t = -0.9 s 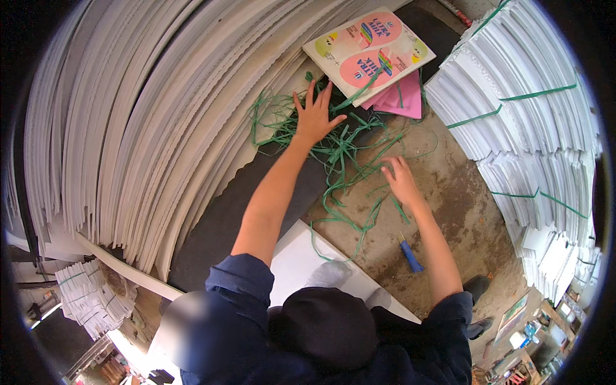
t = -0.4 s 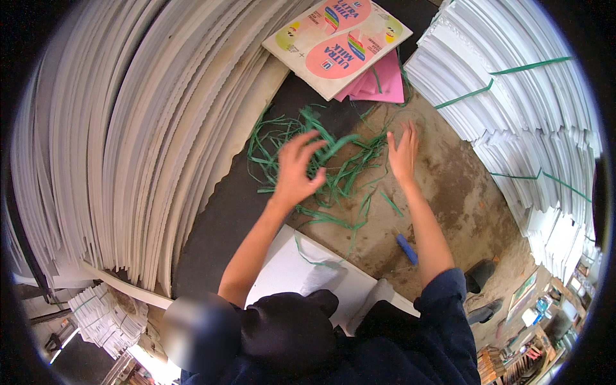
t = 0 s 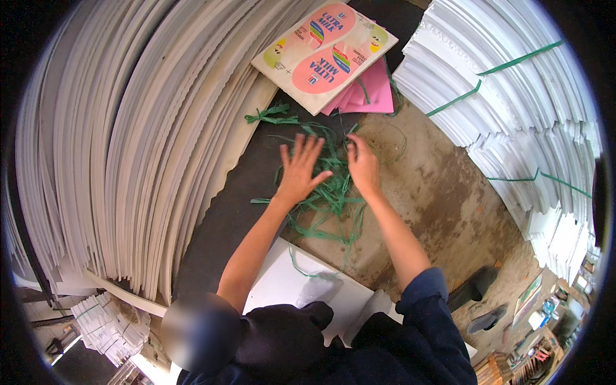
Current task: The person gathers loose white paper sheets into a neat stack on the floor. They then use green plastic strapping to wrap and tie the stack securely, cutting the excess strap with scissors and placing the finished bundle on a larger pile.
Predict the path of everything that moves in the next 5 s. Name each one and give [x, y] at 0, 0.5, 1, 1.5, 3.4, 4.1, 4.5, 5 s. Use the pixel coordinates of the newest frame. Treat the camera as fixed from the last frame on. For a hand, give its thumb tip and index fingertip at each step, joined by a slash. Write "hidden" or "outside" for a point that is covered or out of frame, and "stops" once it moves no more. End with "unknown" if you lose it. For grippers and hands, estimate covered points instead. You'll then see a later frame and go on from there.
bunch of green plastic strapping: [329, 178] [330, 173] [342, 175] [350, 184] [383, 216] [370, 216] [410, 195] [484, 191]
left hand: [327, 168]/[314, 137] [284, 133]/[281, 114] [320, 145]/[320, 140] [330, 193]/[342, 171] [334, 207]/[335, 197] [340, 228]/[343, 218] [366, 231]/[376, 216] [392, 150]/[406, 123]
right hand: [353, 145]/[355, 136] [375, 109]/[372, 107] [353, 231]/[349, 231] [359, 160]/[371, 139] [405, 219]/[406, 211] [358, 234]/[370, 232] [395, 203]/[393, 206] [474, 196]/[472, 191]

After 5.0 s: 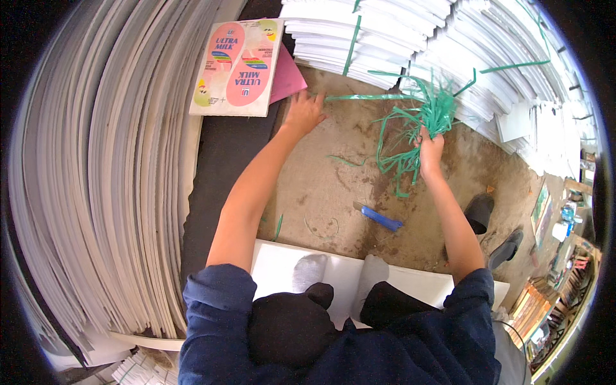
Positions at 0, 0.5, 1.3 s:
bunch of green plastic strapping: [428, 117] [420, 134] [369, 94]
Ultra Milk printed board: [238, 67] [238, 67] [245, 54]
left hand: [324, 122]/[325, 92] [358, 148]/[351, 149] [256, 87]/[265, 86]
right hand: [420, 127]/[417, 124] [406, 143]/[402, 144] [362, 103]/[360, 109]

